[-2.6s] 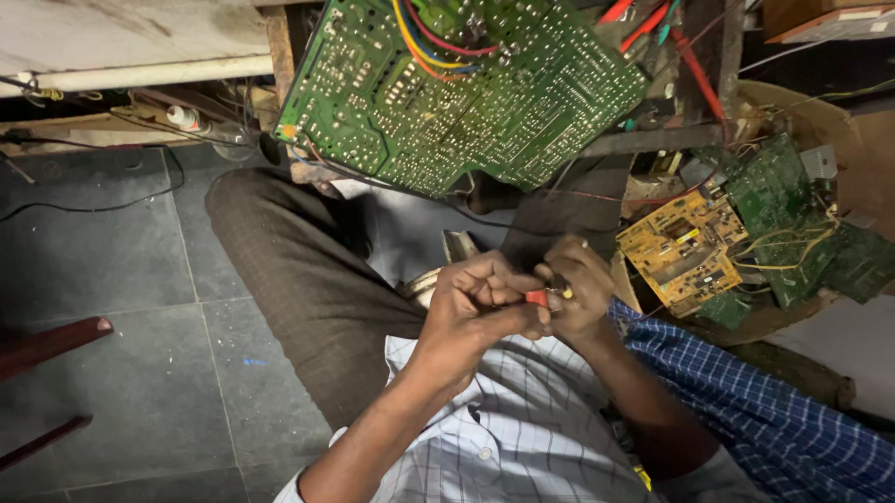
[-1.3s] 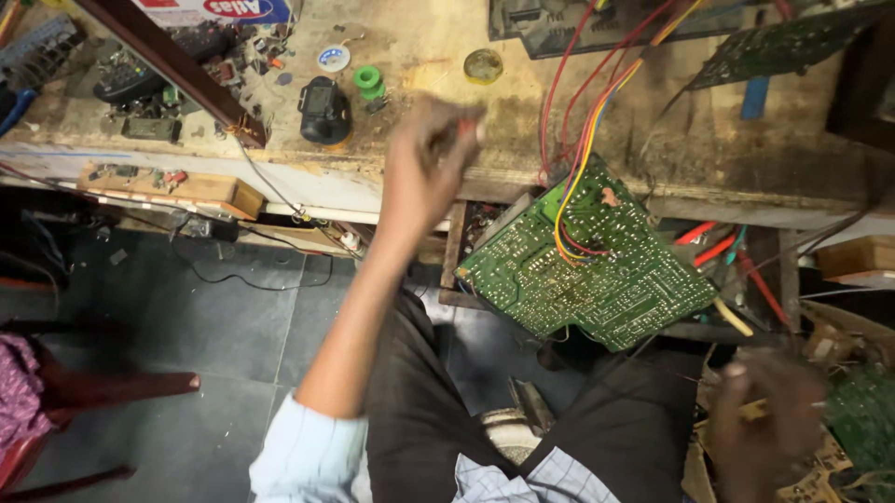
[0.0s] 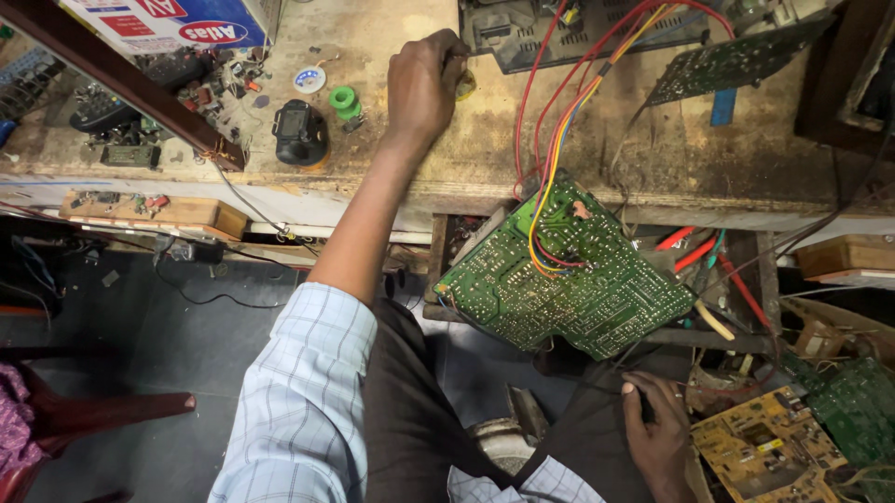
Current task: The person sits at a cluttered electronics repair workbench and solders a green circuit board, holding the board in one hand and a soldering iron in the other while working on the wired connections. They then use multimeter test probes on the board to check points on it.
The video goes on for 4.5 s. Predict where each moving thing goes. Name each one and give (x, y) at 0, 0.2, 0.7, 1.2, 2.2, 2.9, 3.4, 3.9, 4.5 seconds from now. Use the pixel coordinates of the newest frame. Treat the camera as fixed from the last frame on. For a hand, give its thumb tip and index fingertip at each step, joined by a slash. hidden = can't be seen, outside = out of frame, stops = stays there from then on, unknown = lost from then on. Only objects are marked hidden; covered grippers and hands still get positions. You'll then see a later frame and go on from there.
small red capacitor: hidden hidden hidden hidden hidden (641, 304) (625, 275) (626, 265) (605, 260)
left hand: (462, 54)/(463, 53) (463, 56)/(464, 52) (457, 54)/(458, 52) (460, 56)/(462, 54) (518, 288)/(523, 274) (554, 286)/(566, 265) (548, 269)/(563, 257) (564, 256)/(572, 230) (558, 266)/(559, 256)
right hand: (628, 386)/(628, 376) (628, 387)/(627, 375) (629, 386)/(627, 375) (629, 386)/(627, 375) (621, 394)/(642, 367) (623, 313)/(643, 285) (609, 285)/(631, 255) (610, 276)/(632, 247) (588, 270)/(613, 241)

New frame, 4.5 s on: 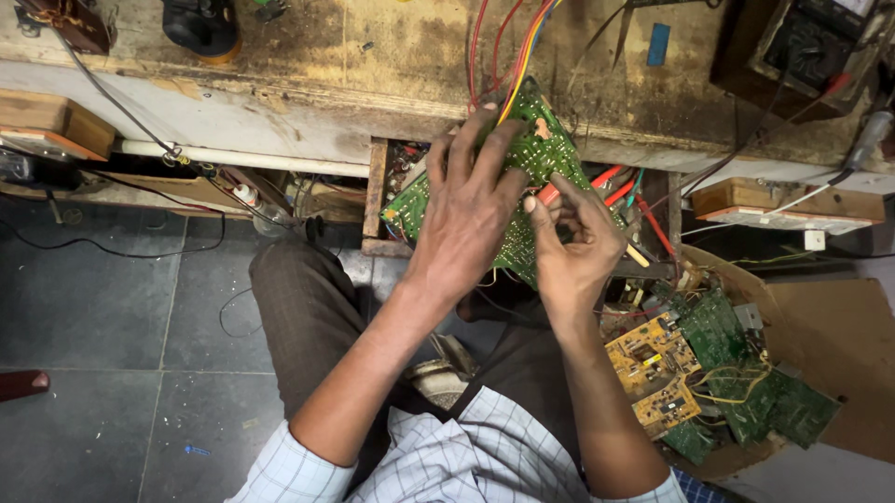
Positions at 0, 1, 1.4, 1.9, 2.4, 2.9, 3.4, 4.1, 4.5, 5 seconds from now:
left hand: (506, 197)/(507, 187) (501, 190)/(513, 173) (501, 190)/(511, 174) (503, 189)/(512, 174) (503, 190)/(506, 179) (500, 188)/(508, 177) (501, 187)/(507, 175) (509, 182)/(513, 169) (508, 188)/(512, 169) (503, 189)/(511, 161)

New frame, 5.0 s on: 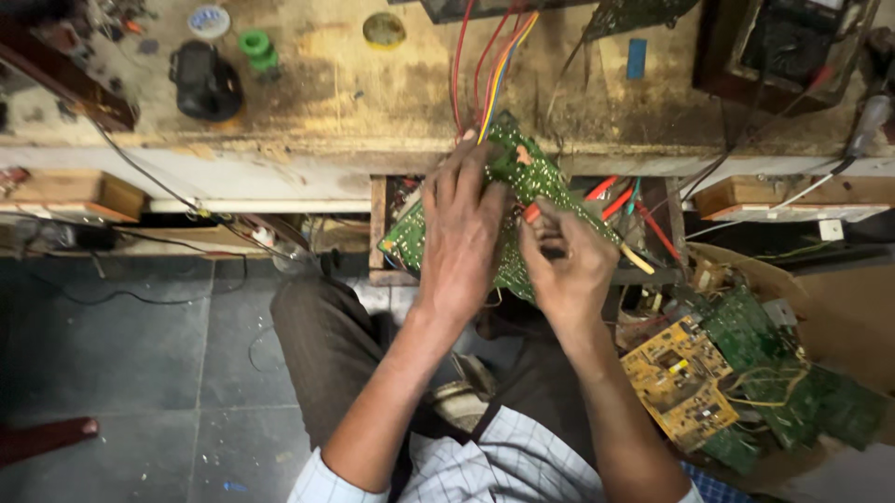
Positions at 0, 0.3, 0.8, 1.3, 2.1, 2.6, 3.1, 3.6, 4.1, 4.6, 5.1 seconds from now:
large green circuit board with wires: (501, 221) (502, 222) (519, 225) (493, 235) (469, 276) (470, 224) (467, 204) (472, 193) (485, 193) stops
small red capacitor: (531, 212) (526, 216) (635, 261) (586, 291) (585, 287) (593, 285) (610, 272) (535, 193) (519, 172) hidden hidden
left hand: (497, 213)/(502, 185) (497, 218)/(500, 188) (454, 187)/(438, 158) (403, 184)/(428, 174) (483, 354)/(422, 238) (565, 281)/(528, 242) (554, 267)/(542, 223) (557, 274)/(543, 218) (562, 280)/(558, 241) (559, 278)/(555, 244) (559, 274)/(552, 247)
right hand: (525, 222)/(541, 195) (522, 228)/(535, 205) (620, 265)/(643, 245) (581, 301)/(591, 280) (579, 298)/(589, 277) (589, 299)/(599, 274) (602, 284)/(618, 255) (533, 206)/(541, 175) (514, 178)/(514, 161) (522, 179)/(522, 159) (528, 175)/(527, 157)

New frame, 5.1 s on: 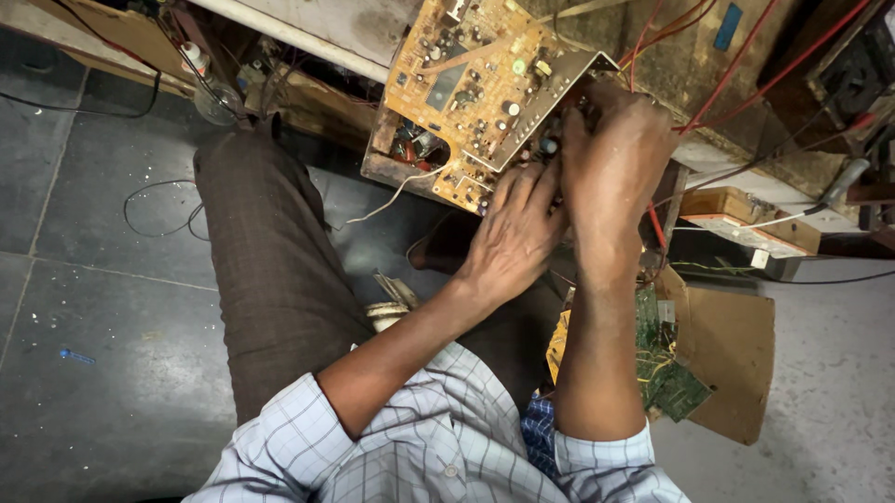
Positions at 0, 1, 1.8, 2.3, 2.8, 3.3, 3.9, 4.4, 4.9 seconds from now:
large green circuit board with wires: (505, 109) (504, 107) (505, 106) (493, 120) (511, 121) (500, 123) (500, 120) (574, 155) (526, 210)
left hand: (556, 228)/(559, 197) (556, 224)/(559, 196) (550, 229)/(556, 195) (538, 243)/(550, 194) (581, 222)/(561, 141) (571, 207)/(551, 124) (566, 203)/(557, 131) (600, 233)/(591, 138) (508, 232)/(499, 150)
right hand: (577, 111)/(586, 88) (576, 112)/(581, 90) (573, 112)/(575, 93) (548, 131)/(574, 94) (581, 243)/(583, 229) (542, 225)/(559, 191) (533, 212)/(531, 190) (566, 248)/(564, 214) (568, 287)/(599, 233)

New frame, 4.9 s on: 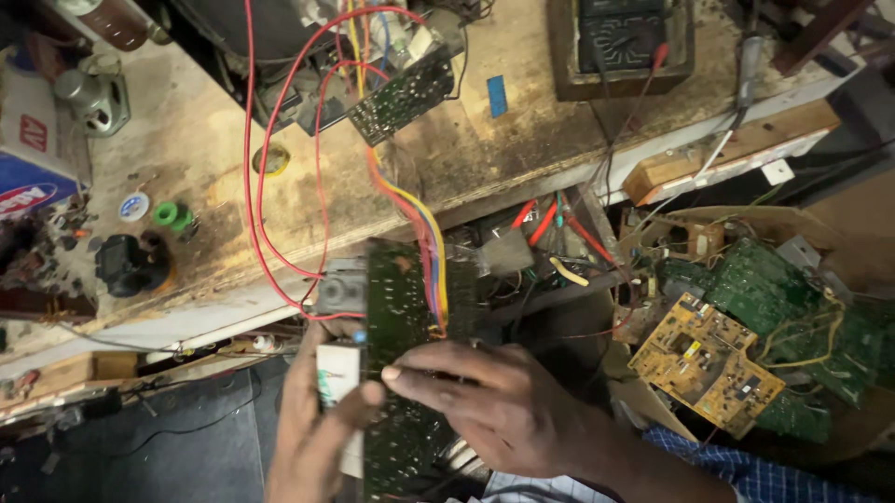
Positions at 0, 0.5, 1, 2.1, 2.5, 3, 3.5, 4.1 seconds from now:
large green circuit board with wires: (403, 356) (445, 301) (458, 300) (456, 300) (459, 300) (456, 299) (457, 298) (460, 292)
silver soldering iron with white cord: (750, 61) hidden hidden (644, 175) (642, 176) (641, 177) (644, 177) (591, 273)
left hand: (379, 393)/(365, 328) (352, 316)/(334, 254) (364, 315)/(397, 260) (368, 316)/(402, 259) (370, 316)/(402, 261) (370, 314)/(401, 259) (371, 313)/(403, 260) (377, 307)/(418, 252)
right hand: (449, 405)/(399, 375) (755, 112)/(781, 63) (750, 106)/(750, 89) (691, 170)/(685, 172) (695, 174)/(687, 173) (691, 173)/(686, 173) (690, 180)/(686, 175) (655, 271)/(638, 263)

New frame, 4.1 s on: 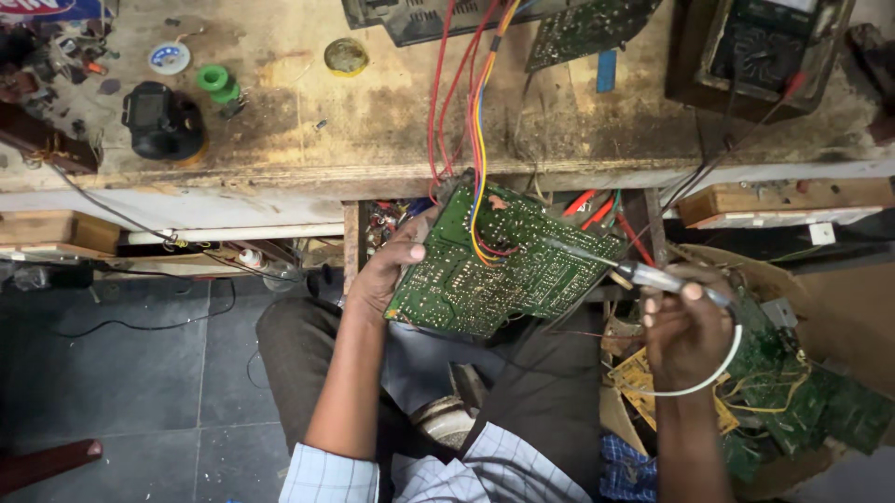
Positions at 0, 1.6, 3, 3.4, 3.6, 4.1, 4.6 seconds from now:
large green circuit board with wires: (501, 261) (532, 249) (608, 242) hidden hidden hidden hidden
left hand: (418, 252)/(463, 209) (475, 234)/(505, 200) (514, 272)/(535, 234) (519, 262)/(538, 222) (520, 261)/(540, 220) stops

